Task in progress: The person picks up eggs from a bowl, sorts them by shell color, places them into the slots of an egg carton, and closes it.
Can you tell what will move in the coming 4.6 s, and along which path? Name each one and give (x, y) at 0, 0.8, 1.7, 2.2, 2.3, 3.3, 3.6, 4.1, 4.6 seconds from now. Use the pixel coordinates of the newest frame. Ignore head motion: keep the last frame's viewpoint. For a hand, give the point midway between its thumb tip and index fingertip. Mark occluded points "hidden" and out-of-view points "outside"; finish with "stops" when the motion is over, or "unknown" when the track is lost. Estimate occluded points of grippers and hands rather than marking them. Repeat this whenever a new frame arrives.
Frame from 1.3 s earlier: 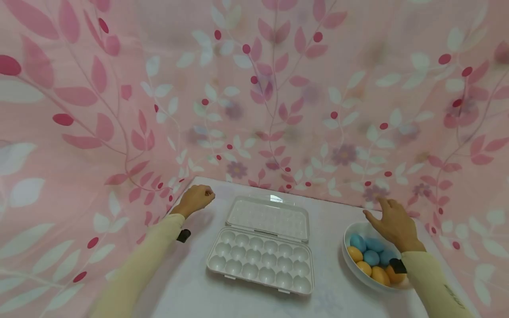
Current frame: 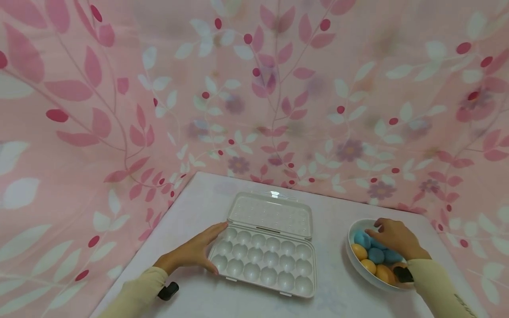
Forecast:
blue egg: (362, 239) (362, 239) (356, 235) (360, 219) (357, 215) (265, 213) (263, 218) (296, 233) (307, 243)
right hand: (370, 232) (362, 238) (357, 239) (356, 219) (352, 216) (260, 215) (259, 220) (292, 233) (303, 242)

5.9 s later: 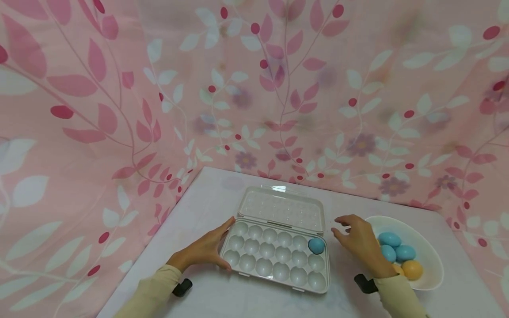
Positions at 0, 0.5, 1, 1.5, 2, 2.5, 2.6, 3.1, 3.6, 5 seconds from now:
blue egg: (389, 239) (389, 239) (386, 238) (382, 236) (383, 232) (374, 219) (367, 217) (328, 221) (306, 234) (300, 241)
right hand: (334, 227) (373, 230) (383, 239) (381, 239) (381, 236) (369, 220) (362, 217) (325, 222) (303, 236) (297, 241)

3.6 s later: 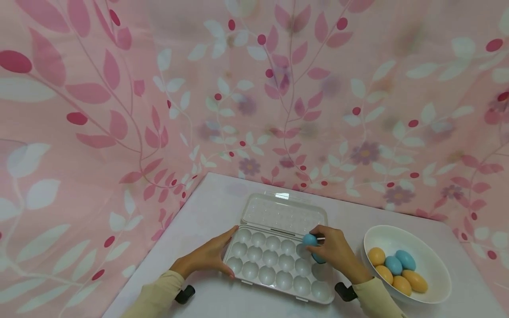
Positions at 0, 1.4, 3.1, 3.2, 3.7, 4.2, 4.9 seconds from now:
blue egg: (310, 241) (304, 248) stops
blue egg: (406, 260) (406, 260) (406, 260) (406, 260) (404, 259) (385, 233) (338, 224)
right hand: (306, 244) (300, 249) (398, 254) (399, 257) (395, 254) (379, 230) (330, 224)

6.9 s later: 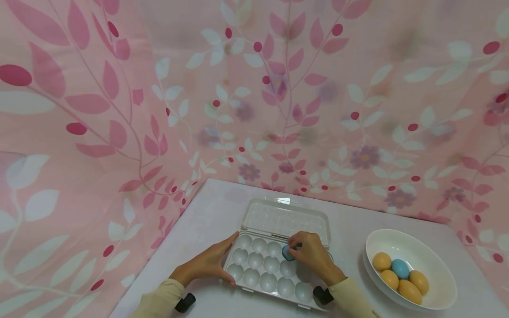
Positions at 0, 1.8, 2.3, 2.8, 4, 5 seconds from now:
blue egg: (400, 269) (401, 270) (399, 268) (398, 259) (333, 227) (283, 243)
right hand: (287, 250) (398, 266) (394, 266) (392, 257) (330, 228) (280, 245)

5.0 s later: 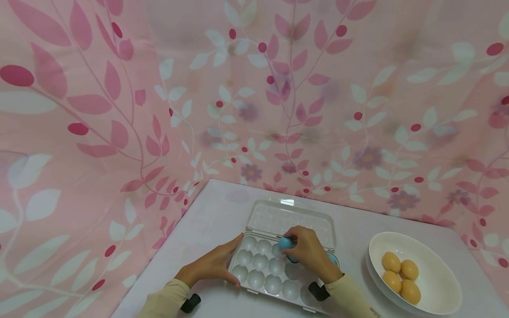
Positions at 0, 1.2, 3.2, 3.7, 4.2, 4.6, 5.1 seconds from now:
orange egg: (410, 269) (410, 269) (412, 272) (412, 272) (400, 250) (380, 243) (351, 255)
right hand: (282, 247) (274, 252) (408, 264) (408, 267) (393, 247) (373, 240) (347, 254)

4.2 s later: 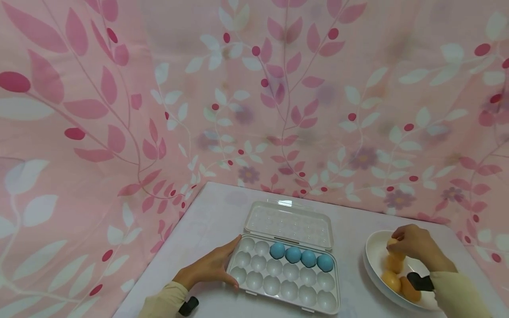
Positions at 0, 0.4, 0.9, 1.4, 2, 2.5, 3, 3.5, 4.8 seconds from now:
orange egg: (395, 247) (375, 240) (348, 253) (330, 272) (326, 278) stops
orange egg: (394, 263) (394, 263) (394, 263) (394, 263) (394, 263) (394, 263) (394, 263) (394, 263) (397, 252)
right hand: (389, 244) (369, 238) (344, 252) (327, 272) (322, 278) (325, 274) (369, 249) (396, 255) (391, 250)

